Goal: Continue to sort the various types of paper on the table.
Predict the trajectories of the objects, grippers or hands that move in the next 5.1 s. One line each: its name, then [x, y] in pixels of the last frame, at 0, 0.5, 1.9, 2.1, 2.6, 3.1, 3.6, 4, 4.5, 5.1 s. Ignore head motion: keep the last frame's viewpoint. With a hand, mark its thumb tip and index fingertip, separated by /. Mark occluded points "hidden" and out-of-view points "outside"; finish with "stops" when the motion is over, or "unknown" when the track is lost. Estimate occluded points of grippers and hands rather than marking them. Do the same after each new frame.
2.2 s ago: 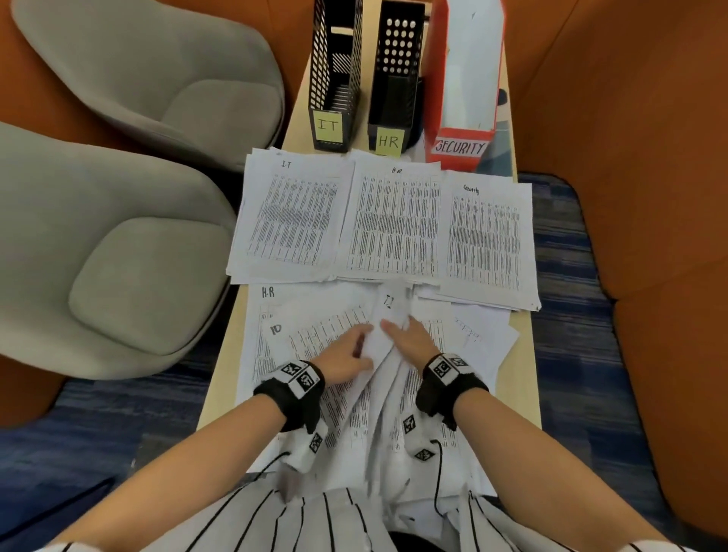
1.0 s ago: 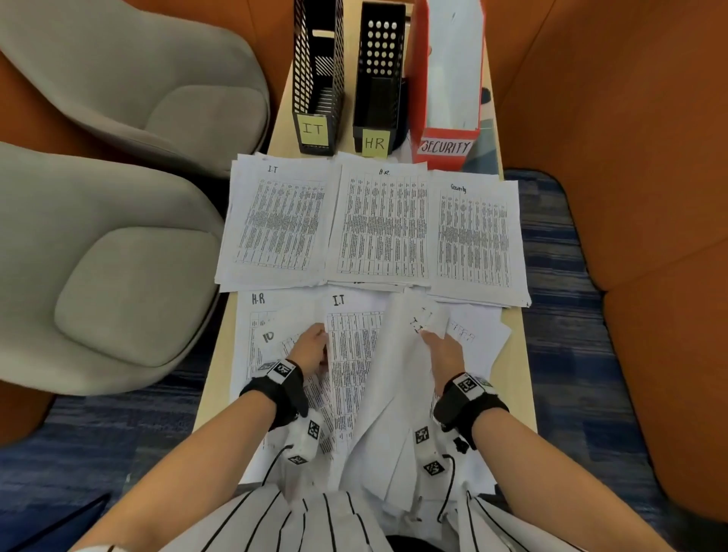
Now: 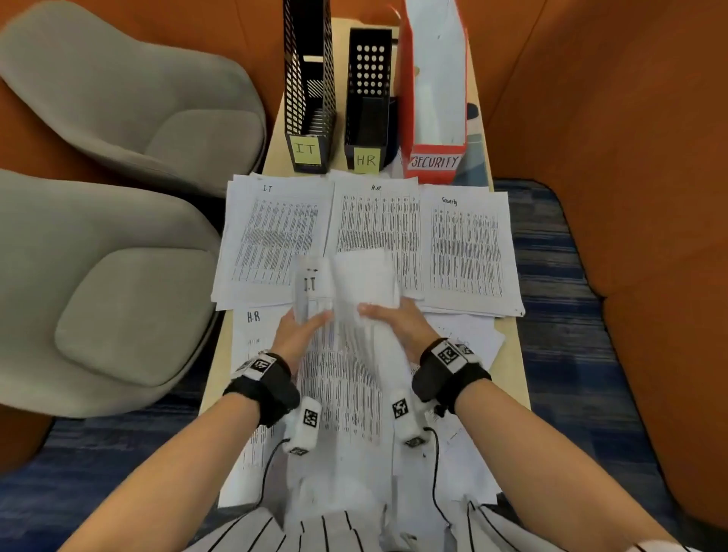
printed sheets marked IT: [347, 359] [354, 333] [269, 231] stops
HR sheet numbered 10: hidden hidden [338, 401] [372, 391] [395, 400] [386, 398] [382, 401] [369, 389] [381, 397] [370, 201]
HR sheets, top numbered 4: hidden hidden hidden hidden hidden hidden [300, 382] [297, 391] [317, 455] [317, 455]
left hand: [331, 307]/[323, 302] [329, 333]/[325, 328] [253, 336]/[266, 336] [286, 346]/[283, 344] [327, 354]/[326, 333] [324, 355]/[317, 358] [284, 368]/[284, 338] [311, 331]/[304, 331] [359, 353]/[355, 322] [303, 340]/[307, 331]
right hand: [357, 308]/[362, 295] [389, 279]/[397, 275] [360, 358]/[360, 344] [406, 353]/[411, 350] [436, 359]/[436, 361] [439, 345]/[433, 345] [434, 351]/[430, 346] [407, 324]/[423, 300] [345, 321]/[346, 333] [364, 258]/[347, 243]

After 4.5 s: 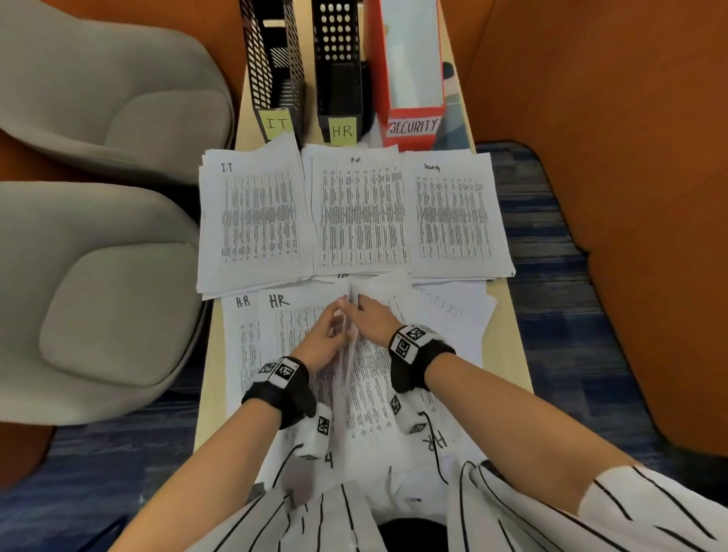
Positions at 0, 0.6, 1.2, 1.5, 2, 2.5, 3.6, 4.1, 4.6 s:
HR sheet numbered 10: [381, 370] [351, 168] [342, 305] [345, 352] [345, 352] [345, 352] [331, 242] [359, 196] [341, 186]
printed sheet marked Security: hidden [339, 364] [273, 297] [290, 310] [292, 207] [422, 159] [449, 214] stops
HR sheets, top numbered 4: [298, 332] [298, 332] [298, 332] [298, 332] [298, 332] [298, 332] [298, 332] [298, 332] [334, 368]
left hand: [355, 329]/[347, 299] [297, 322]/[300, 312] [236, 280]/[251, 273] [253, 235]/[270, 243] [233, 166]/[245, 155] [316, 231]/[306, 229] [310, 267]/[305, 262] [295, 318]/[258, 306] [291, 323]/[296, 321]
right hand: [338, 298]/[340, 311] [351, 230]/[331, 215] [346, 324]/[353, 306] [359, 241]/[397, 180] [355, 257]/[388, 224] [458, 227]/[450, 235] [382, 233]/[383, 236] [409, 248]/[409, 250] [367, 298]/[388, 275]

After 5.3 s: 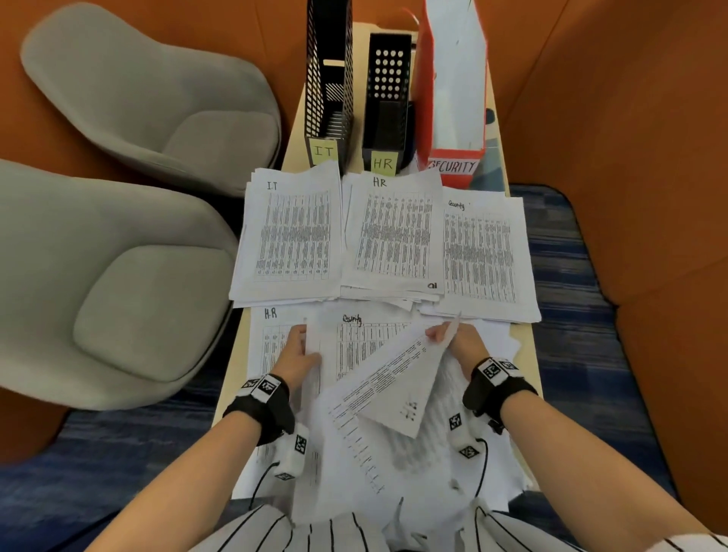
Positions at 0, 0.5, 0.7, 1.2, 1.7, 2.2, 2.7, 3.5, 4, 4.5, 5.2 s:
HR sheets, top numbered 4: [415, 393] [417, 417] [424, 430] [407, 384] [358, 308] [407, 220] [399, 219] stops
printed sheets marked Security: [358, 347] [358, 347] [358, 347] [358, 347] [358, 347] [358, 347] [358, 347] [395, 409] [378, 371] [354, 291] [522, 251]
left hand: [317, 357]/[317, 334] [329, 351]/[323, 318] [377, 381]/[372, 360] [340, 329]/[348, 327] [320, 304]/[311, 297] [316, 341]/[306, 328] [302, 337]/[308, 337] [321, 354]/[320, 348] [356, 364]/[364, 362] [327, 314]/[327, 309] [316, 341]/[309, 325]
right hand: [439, 334]/[433, 340] [469, 356]/[456, 355] [462, 353]/[449, 354] [448, 320]/[455, 330] [399, 315]/[403, 309] [431, 275]/[434, 276] [405, 337]/[412, 317] [451, 342]/[445, 342] [430, 306]/[427, 307] [401, 268]/[409, 280] [527, 315]/[539, 319]

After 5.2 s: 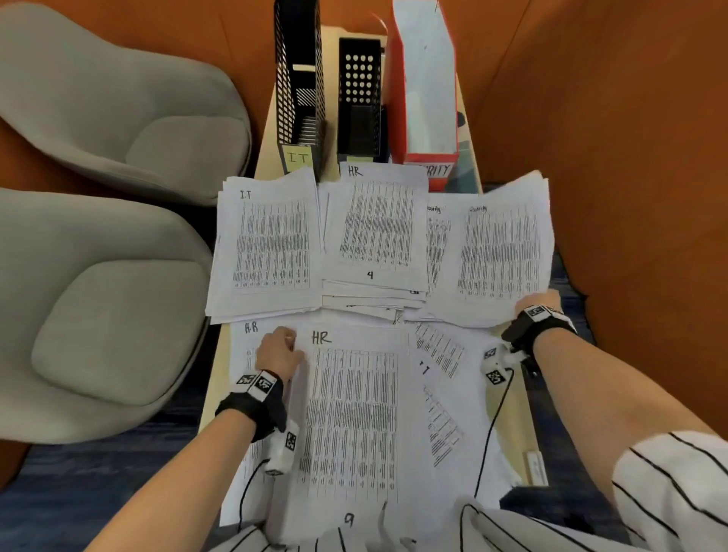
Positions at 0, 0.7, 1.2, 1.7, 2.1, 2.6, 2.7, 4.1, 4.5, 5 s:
printed sheets marked Security: [500, 253] [464, 253] stops
HR sheets, top numbered 9: [350, 419] [365, 422] [368, 441] [363, 432] [367, 422] [375, 431] [378, 427] [374, 465] [376, 449] [370, 385]
left hand: [300, 353]/[293, 337] [319, 355]/[319, 348] [300, 359]/[311, 343] [303, 350]/[306, 346] [315, 334]/[316, 337] [331, 343]/[335, 336] [342, 366]/[352, 357] [297, 355]/[296, 345] [319, 357]/[322, 350] [333, 357]/[326, 351]
right hand: [508, 314]/[519, 317] [397, 348]/[401, 326] [415, 360]/[398, 346] [393, 345]/[370, 318] [377, 359]/[369, 319] [362, 365]/[365, 361] [372, 354]/[372, 352] [385, 387]/[380, 387] [381, 366]/[352, 363] [351, 300]/[358, 289]

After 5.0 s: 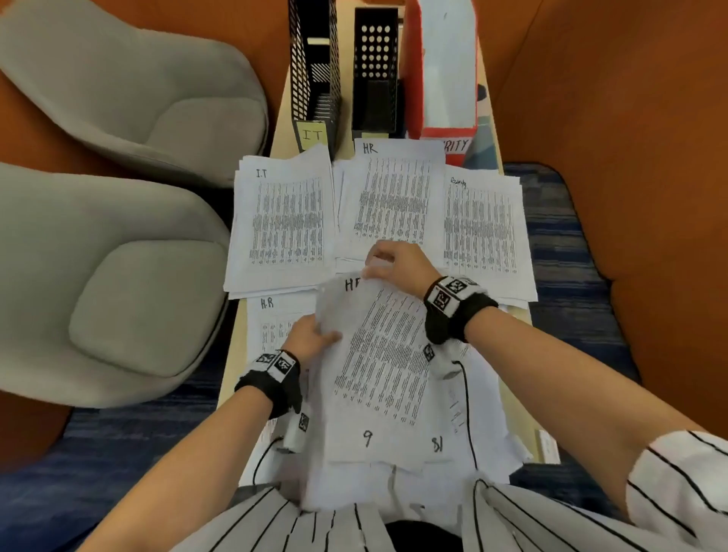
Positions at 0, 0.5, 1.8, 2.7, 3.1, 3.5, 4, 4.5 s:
HR sheets, top numbered 9: [381, 359] [377, 357] [397, 209] stops
printed sheets marked IT: hidden hidden [364, 393] [392, 426] [402, 426] [406, 423] [403, 355] [280, 233]
printed sheet marked HR: hidden hidden hidden [401, 328] [401, 328] [401, 328] [394, 341] [388, 352]
left hand: [346, 332]/[339, 325] [346, 304]/[351, 316] [328, 327]/[301, 318] [320, 340]/[327, 328] [372, 363]/[360, 360] [370, 342]/[371, 316] [397, 328]/[390, 320] [240, 246]/[237, 243]
right hand: [364, 275]/[371, 264] [368, 275]/[386, 282] [425, 238]/[440, 241] [421, 354]/[414, 358] [431, 349]/[414, 339] [447, 371]/[440, 370] [430, 293]/[432, 287] [411, 359]/[387, 300]

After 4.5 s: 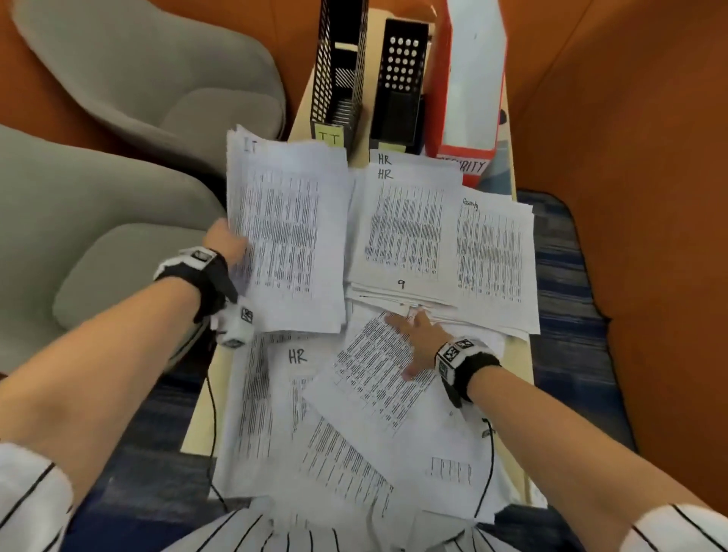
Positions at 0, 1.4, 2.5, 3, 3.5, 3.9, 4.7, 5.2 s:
printed sheet marked HR: [381, 370] [377, 393] [379, 319] [397, 213] [386, 216] stops
printed sheets marked HR: hidden hidden [368, 434] [368, 434] [373, 412] [386, 440] [326, 381] [346, 351]
left hand: [241, 243]/[239, 239] [353, 364]/[364, 342] [363, 306]/[363, 305] [345, 312]/[336, 319] [345, 358]/[340, 339] [296, 349]/[293, 344] [337, 338]/[339, 335] [337, 316]/[333, 309]
right hand: [404, 380]/[386, 315] [421, 332]/[415, 308] [421, 265]/[438, 235] [425, 270]/[435, 273] [395, 265]/[402, 248] [412, 338]/[415, 347] [385, 280]/[388, 276] [400, 264]/[416, 252]

